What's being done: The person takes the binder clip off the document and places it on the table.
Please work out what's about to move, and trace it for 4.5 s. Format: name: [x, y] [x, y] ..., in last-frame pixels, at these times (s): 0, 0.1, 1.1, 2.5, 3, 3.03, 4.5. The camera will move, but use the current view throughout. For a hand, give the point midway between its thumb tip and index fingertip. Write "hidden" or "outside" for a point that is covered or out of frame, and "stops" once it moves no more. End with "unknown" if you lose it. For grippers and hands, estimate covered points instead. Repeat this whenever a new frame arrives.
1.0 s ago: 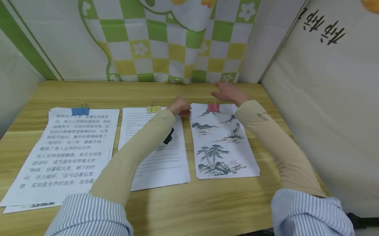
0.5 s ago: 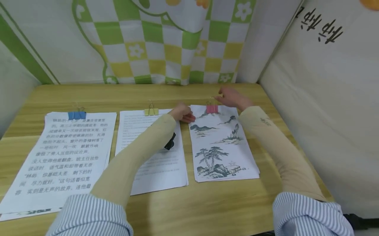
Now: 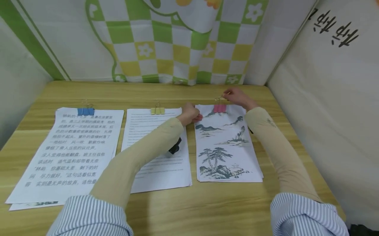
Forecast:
pink binder clip: [220, 108] [220, 108] [220, 108] [244, 101] [256, 105] [256, 105] [257, 114]
right hand: [217, 95] [216, 94] [214, 95] [239, 90] [250, 95] [251, 95] [252, 103]

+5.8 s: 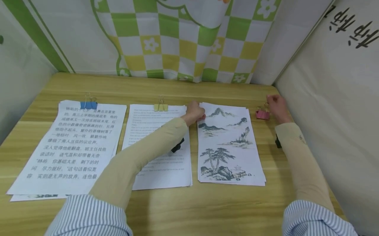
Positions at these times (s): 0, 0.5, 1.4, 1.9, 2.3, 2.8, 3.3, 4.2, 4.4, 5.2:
yellow binder clip: [160, 107] [160, 107] [160, 107] [160, 107] [160, 107] [160, 107] [160, 105] [160, 104] [161, 101] [175, 95]
left hand: [195, 107] [182, 99] [129, 108] [129, 111] [127, 109] stops
right hand: [262, 97] [259, 91] [213, 84] [189, 87] [172, 89] [163, 91] [154, 94] [156, 93] [158, 90] [171, 85]

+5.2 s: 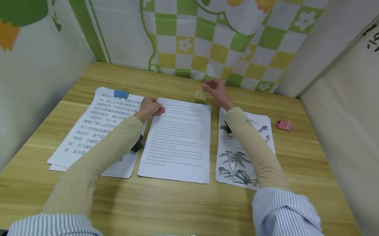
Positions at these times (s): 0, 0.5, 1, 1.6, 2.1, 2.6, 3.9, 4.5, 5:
yellow binder clip: [201, 95] [216, 95] [245, 99] [275, 110] [289, 117] [304, 128] [299, 129] [299, 129] hidden
left hand: [154, 102] [154, 103] [154, 103] [154, 102] [154, 102] [154, 102] [154, 102] [126, 91] [95, 96]
right hand: [198, 85] [214, 85] [242, 90] [272, 100] [289, 106] [302, 116] [296, 119] [299, 107] [264, 83]

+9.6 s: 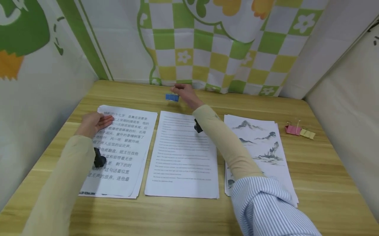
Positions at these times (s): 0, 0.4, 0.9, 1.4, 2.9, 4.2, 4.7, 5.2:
blue binder clip: [172, 97] [183, 97] [195, 98] [209, 99] [252, 109] [301, 118] [323, 129] hidden
right hand: [168, 87] [178, 87] [191, 89] [204, 90] [249, 99] [300, 108] [323, 118] unknown

